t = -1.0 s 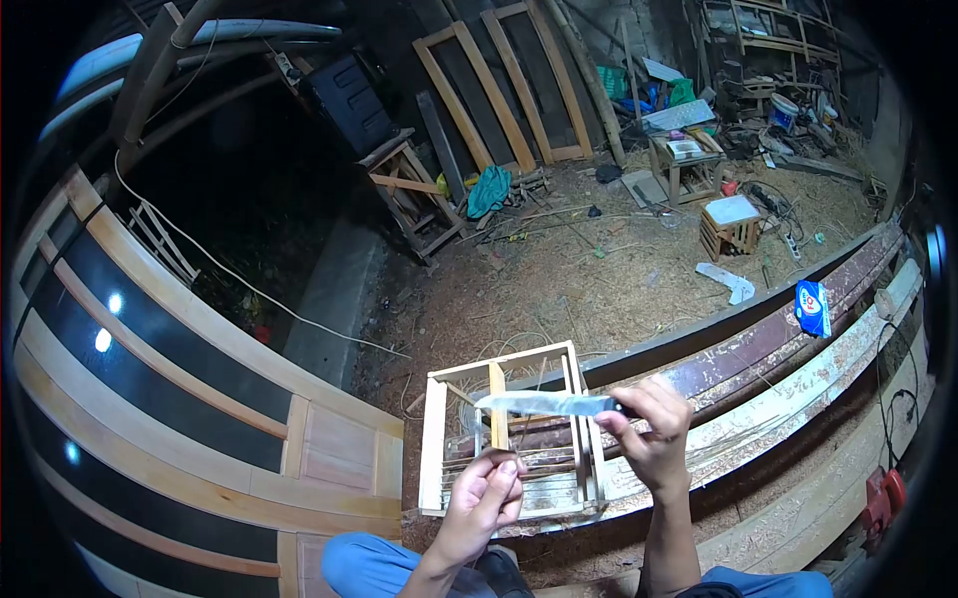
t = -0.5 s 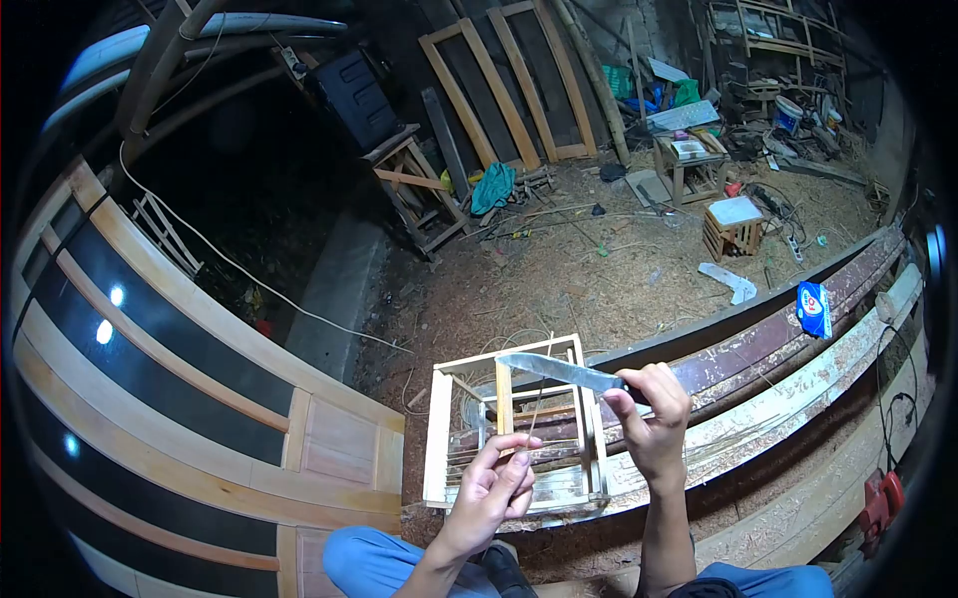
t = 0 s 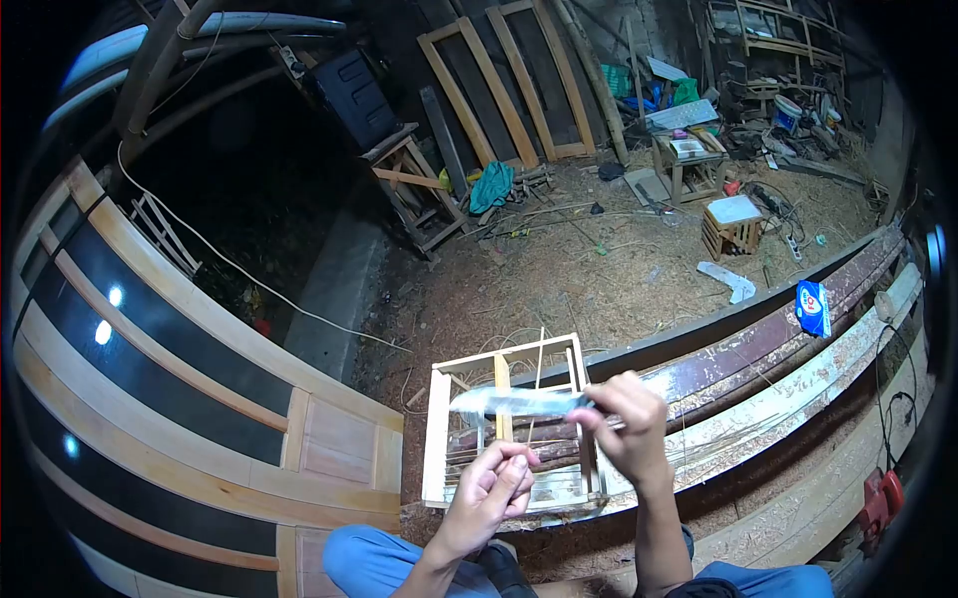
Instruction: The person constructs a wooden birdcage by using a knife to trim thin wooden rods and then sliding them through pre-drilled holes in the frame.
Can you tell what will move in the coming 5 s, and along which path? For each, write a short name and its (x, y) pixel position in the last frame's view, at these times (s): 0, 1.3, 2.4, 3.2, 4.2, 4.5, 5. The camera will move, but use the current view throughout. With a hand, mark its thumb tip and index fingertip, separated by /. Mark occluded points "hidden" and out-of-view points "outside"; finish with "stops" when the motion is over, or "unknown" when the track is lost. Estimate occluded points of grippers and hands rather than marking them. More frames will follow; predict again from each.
knife with black handle: (539, 404) (510, 459) (551, 408) (553, 397) (537, 428) (535, 440) (569, 382)
left hand: (520, 456)/(536, 455) (516, 457)/(529, 456) (520, 462)/(533, 467) (514, 457)/(537, 439) (520, 465)/(535, 422) stops
right hand: (566, 410)/(587, 393) (536, 457)/(554, 429) (580, 413)/(597, 399) (579, 405)/(599, 390) (558, 437)/(578, 414) (560, 437)/(576, 417) (587, 396)/(606, 382)

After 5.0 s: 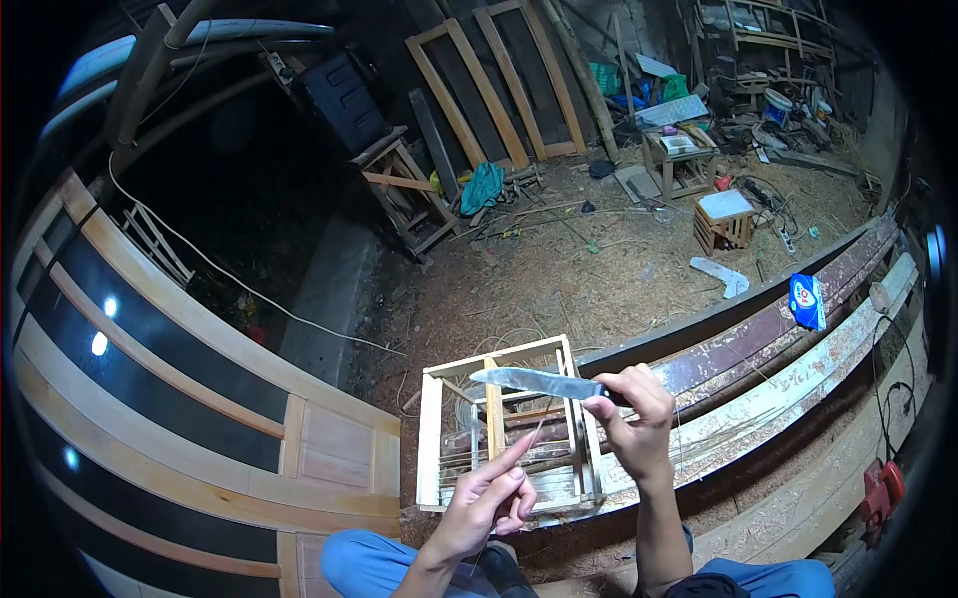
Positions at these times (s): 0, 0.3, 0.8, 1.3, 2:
knife with black handle: (557, 384) (530, 421) (525, 436) (533, 438) (538, 429)
right hand: (575, 398)/(595, 384) (556, 424)/(572, 401) (553, 440)/(569, 408) (561, 439)/(580, 406) (567, 432)/(584, 403)

